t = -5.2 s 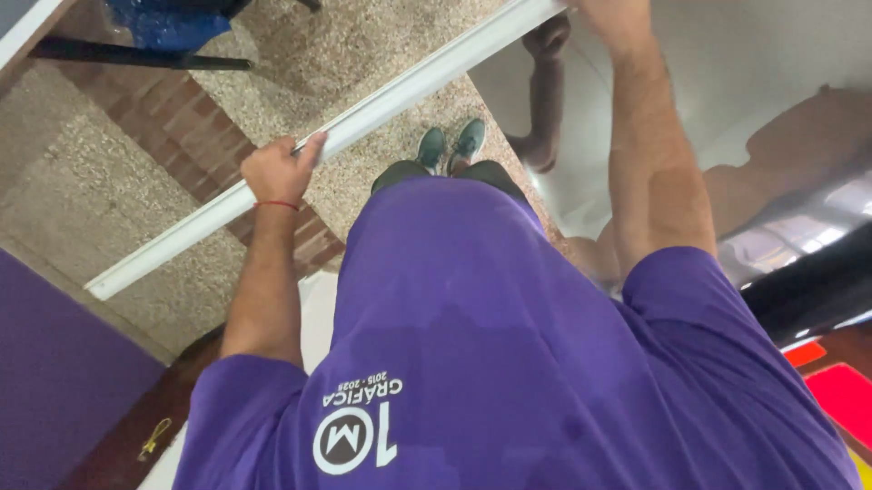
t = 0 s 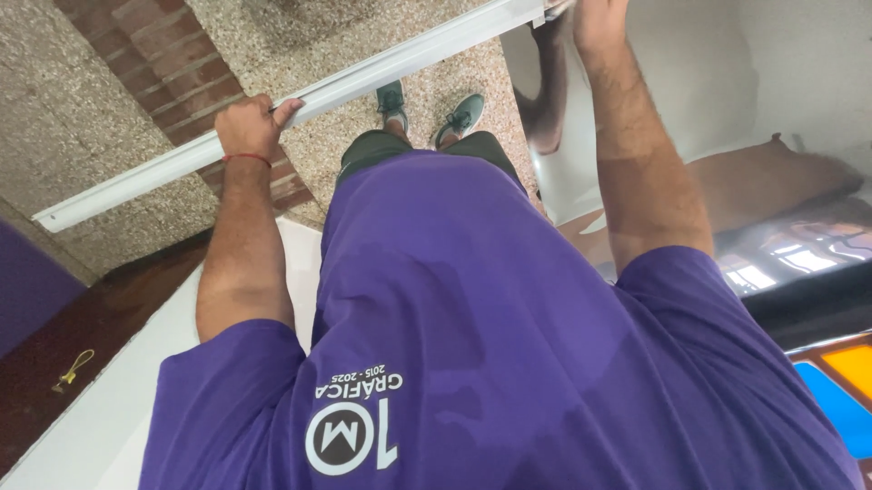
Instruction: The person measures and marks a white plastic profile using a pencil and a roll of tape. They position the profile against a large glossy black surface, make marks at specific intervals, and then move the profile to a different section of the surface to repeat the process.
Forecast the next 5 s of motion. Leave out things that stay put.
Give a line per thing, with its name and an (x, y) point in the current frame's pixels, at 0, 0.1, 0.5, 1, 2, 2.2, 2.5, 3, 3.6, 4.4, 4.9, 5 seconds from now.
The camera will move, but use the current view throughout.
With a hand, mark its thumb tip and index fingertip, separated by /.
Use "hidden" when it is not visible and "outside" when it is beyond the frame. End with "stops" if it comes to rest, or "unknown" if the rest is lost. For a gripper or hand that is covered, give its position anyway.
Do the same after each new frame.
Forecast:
long white profile (ruler): (320, 97) (320, 97) (317, 103) (318, 105) (316, 104) (300, 84) (358, 49) (276, 177) (253, 269) (254, 163) (322, 37) (301, 41)
orange ballpoint pen: hidden hidden hidden hidden hidden (664, 12) (598, 52) (474, 117) (450, 233) (462, 157) (465, 185) (484, 207)
left hand: (303, 104)/(270, 121) (303, 105)/(269, 128) (304, 107)/(268, 132) (305, 111)/(270, 133) (298, 113)/(266, 135) (271, 98)/(239, 127) (297, 105)/(281, 124) (178, 221)/(135, 159) (144, 341)/(89, 285) outside unknown

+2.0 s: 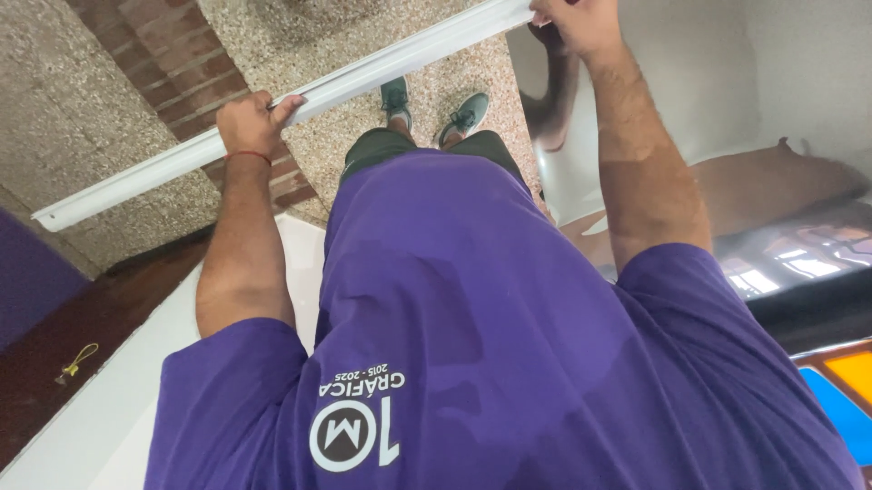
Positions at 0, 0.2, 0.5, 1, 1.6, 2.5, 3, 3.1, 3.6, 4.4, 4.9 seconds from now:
long white profile (ruler): (320, 93) (304, 72) (362, 29) (279, 141) (255, 233) (257, 138) (327, 22) (305, 23) (310, 67) (350, 108) (326, 109)
orange ballpoint pen: hidden outside (602, 25) (477, 85) (451, 201) (465, 143) (467, 174) (487, 195) (663, 167) (736, 32) (590, 52)
left hand: (301, 101)/(270, 123) (275, 85)/(243, 115) (301, 89)/(285, 109) (182, 172)/(139, 112) (147, 299)/(93, 244) outside unknown
right hand: (543, 8)/(537, 9) outside outside (334, 119)/(409, 78) (323, 222)/(390, 202) (413, 151)/(419, 109) (438, 159)/(467, 138) (454, 175)/(489, 161) (656, 116)/(704, 122) outside (555, 25)/(583, 13)

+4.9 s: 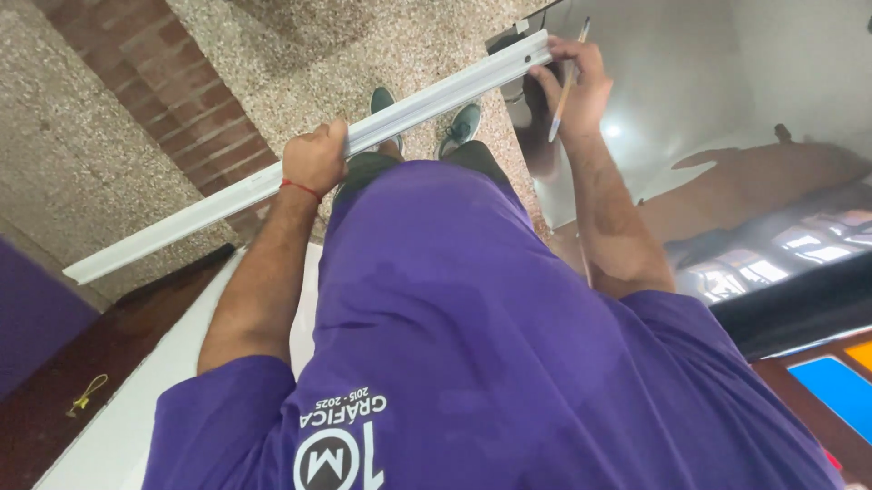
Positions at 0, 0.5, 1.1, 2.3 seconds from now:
orange ballpoint pen: (567, 84) (546, 84) (545, 84) (558, 112)
right hand: (532, 62)/(557, 50) (521, 62)/(531, 53) (520, 62)/(529, 56) (536, 83)/(545, 83)

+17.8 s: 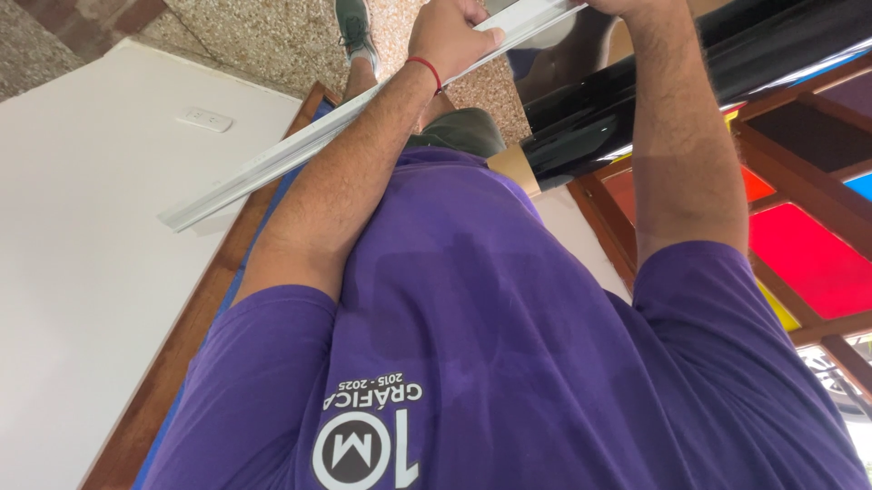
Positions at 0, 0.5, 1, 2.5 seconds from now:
long white profile (ruler): (402, 88) (397, 90) (413, 87) outside
left hand: (499, 35)/(489, 25) (496, 35)/(485, 26) (483, 57)/(461, 11) (209, 12)/outside

